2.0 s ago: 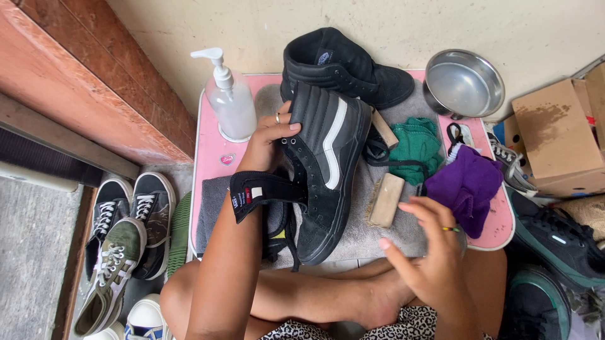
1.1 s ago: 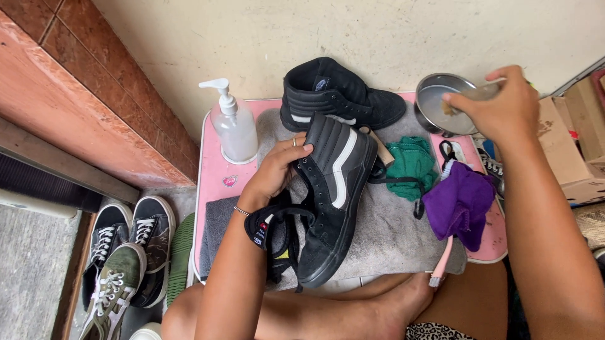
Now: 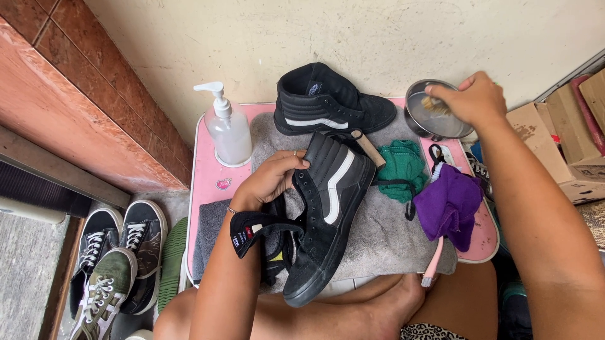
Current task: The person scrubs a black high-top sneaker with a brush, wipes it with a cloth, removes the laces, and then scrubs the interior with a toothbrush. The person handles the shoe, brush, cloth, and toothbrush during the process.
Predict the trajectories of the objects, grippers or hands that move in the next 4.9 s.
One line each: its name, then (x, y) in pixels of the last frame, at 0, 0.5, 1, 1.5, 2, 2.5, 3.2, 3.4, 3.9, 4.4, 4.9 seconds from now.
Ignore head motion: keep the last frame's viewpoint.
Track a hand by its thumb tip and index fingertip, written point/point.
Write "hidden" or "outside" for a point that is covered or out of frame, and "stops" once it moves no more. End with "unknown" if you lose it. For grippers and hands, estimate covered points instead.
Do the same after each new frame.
wooden brush with tan bristles: (442, 100) (448, 105) (460, 100) (464, 108) (385, 232) (333, 168) (339, 133) (322, 167) (333, 180) (343, 178) (334, 168)
right hand: (428, 88)/(460, 91) (426, 107)/(451, 98) (439, 97)/(466, 90) (445, 107)/(476, 93) (381, 261)/(387, 226) (330, 193)/(347, 150) (329, 148)/(350, 116) (317, 196)/(324, 151) (333, 213)/(329, 164) (343, 199)/(331, 155) (333, 198)/(328, 150)

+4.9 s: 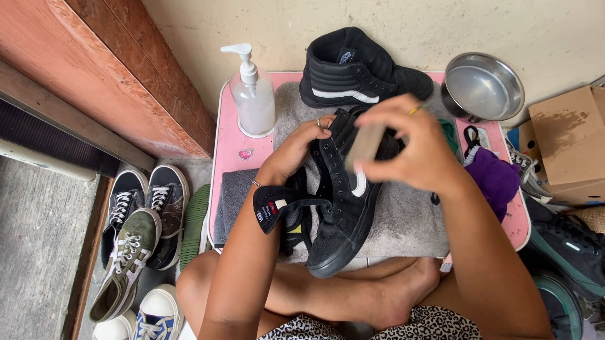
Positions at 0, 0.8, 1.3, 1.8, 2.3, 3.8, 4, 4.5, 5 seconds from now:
wooden brush with tan bristles: (365, 146) (355, 153) (376, 169) (395, 159) (389, 162) (358, 174) (355, 163) (351, 132) (360, 178)
left hand: (329, 132)/(334, 136) (325, 131)/(337, 136) (323, 133)/(338, 135) (326, 129)/(342, 129) (334, 128)/(351, 124) (342, 152)/(356, 138) (339, 154)/(355, 130) (341, 155)/(356, 131) (341, 146)/(356, 129)
right hand: (361, 177)/(360, 126) (355, 186)/(355, 136) (374, 194)/(369, 148) (394, 181)/(394, 133) (387, 192)/(385, 142) (367, 209)/(339, 170) (365, 189)/(343, 143) (346, 162)/(341, 114) (360, 206)/(351, 157)

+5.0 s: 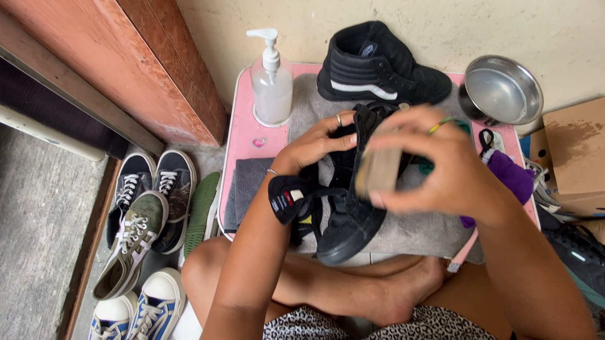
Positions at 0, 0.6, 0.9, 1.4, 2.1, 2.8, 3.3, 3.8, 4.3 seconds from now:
black high-top sneaker: (352, 194) (353, 189) (356, 187) (353, 188) (352, 189) (363, 191) (355, 205) (353, 197) (361, 188)
wooden brush with tan bristles: (379, 170) (386, 183) (388, 196) (387, 175) (387, 178) (372, 132) (368, 166) (374, 165) (418, 146)
left hand: (358, 138)/(373, 123) (357, 142)/(369, 123) (357, 143)/(372, 124) (356, 143)/(371, 125) (340, 132)/(364, 119) (340, 122)/(361, 122) (342, 134)/(362, 132) (345, 126)/(362, 127) (355, 123)/(370, 124)
right hand: (377, 198)/(373, 148) (380, 204)/(390, 158) (384, 218)/(392, 167) (376, 197)/(394, 149) (379, 204)/(385, 156) (363, 157)/(375, 106) (363, 199)/(363, 141) (367, 196)/(372, 143) (407, 169)/(423, 126)

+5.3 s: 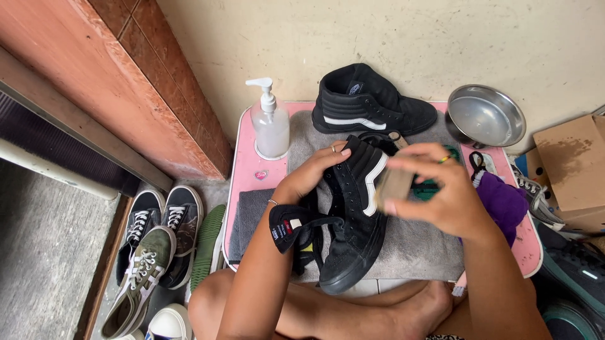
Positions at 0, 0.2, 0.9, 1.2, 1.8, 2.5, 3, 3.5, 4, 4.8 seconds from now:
wooden brush with tan bristles: (394, 186) (416, 157) (385, 192) (378, 207) (360, 189) (366, 160) (372, 220) (368, 171) (367, 206) (363, 206)
left hand: (348, 152)/(363, 149) (349, 150)/(363, 147) (348, 150)/(363, 148) (344, 149)/(359, 149) (346, 166)/(362, 156) stops
right hand: (386, 212)/(388, 162) (404, 169)/(425, 134) (379, 208)/(389, 157) (374, 242)/(380, 182) (363, 214)/(349, 167) (357, 186)/(360, 135) (367, 251)/(366, 196) (363, 192)/(371, 146) (371, 242)/(347, 193) (361, 241)/(347, 194)

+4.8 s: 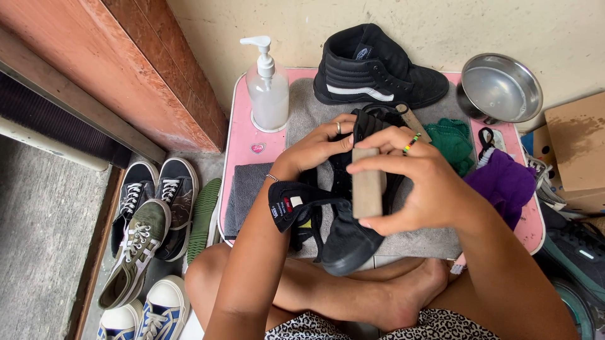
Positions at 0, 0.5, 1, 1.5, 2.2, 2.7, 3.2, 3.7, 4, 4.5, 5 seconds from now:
black high-top sneaker: (348, 196) (361, 189) stops
wooden brush with tan bristles: (367, 184) (428, 142) (409, 182) stops
green cloth: (450, 144) (450, 144) (450, 144) (453, 139) (486, 116) (469, 117) (452, 137) stops
purple cloth: (501, 184) (501, 184) (501, 184) (501, 184) (501, 184) (501, 184) (481, 191) (498, 146) (429, 132) (482, 180) (385, 127)
left hand: (353, 141)/(371, 132) (353, 135)/(370, 132) (349, 125)/(366, 123) (348, 126)/(364, 122) (348, 126)/(365, 122) (349, 124)/(365, 125) (347, 127)/(365, 122) (342, 131)/(363, 124) (343, 131)/(364, 125) (343, 131)/(362, 125) (348, 124)/(360, 116)
right hand: (363, 221)/(351, 171) (410, 164)/(429, 114) (450, 158)/(460, 139) (466, 141)/(465, 113) (513, 96)/(550, 69) (468, 111)/(479, 86) (454, 196)/(488, 151) (509, 140)/(530, 106) (427, 135)/(442, 94) (493, 177)/(510, 146) (384, 131)/(385, 112)

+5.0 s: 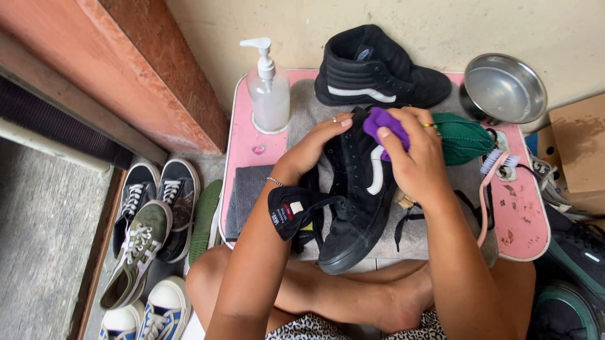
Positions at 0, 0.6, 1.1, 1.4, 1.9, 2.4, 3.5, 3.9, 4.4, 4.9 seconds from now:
black high-top sneaker: (359, 191) (361, 183) (357, 192) (361, 183) (364, 193) (362, 185) (357, 194) (366, 189) (366, 190) (352, 180)
wooden brush with tan bristles: (405, 199) (405, 199) (405, 199) (405, 199) (405, 199) (405, 199) (405, 199) (405, 199) (405, 199) (423, 179)
purple cloth: (386, 129) (371, 231) (359, 131) (366, 204) (418, 145) (385, 226) (357, 144) (393, 215) (484, 171) (498, 173)
left hand: (349, 124)/(361, 115) (349, 122)/(364, 117) (350, 115)/(368, 117) (350, 116)/(368, 114) (351, 128)/(368, 125) (348, 121)/(363, 115) (347, 123)/(364, 117) (354, 129)/(368, 123) (347, 145)/(358, 121) (320, 133)/(333, 111)
right hand: (385, 131)/(387, 112) (372, 244)/(361, 226) (358, 124)/(362, 113) (362, 208)/(356, 195) (427, 125)/(429, 109) (388, 214)/(383, 198) (355, 141)/(356, 115) (388, 217)/(375, 205) (487, 167)/(529, 131) (399, 205)/(401, 153)

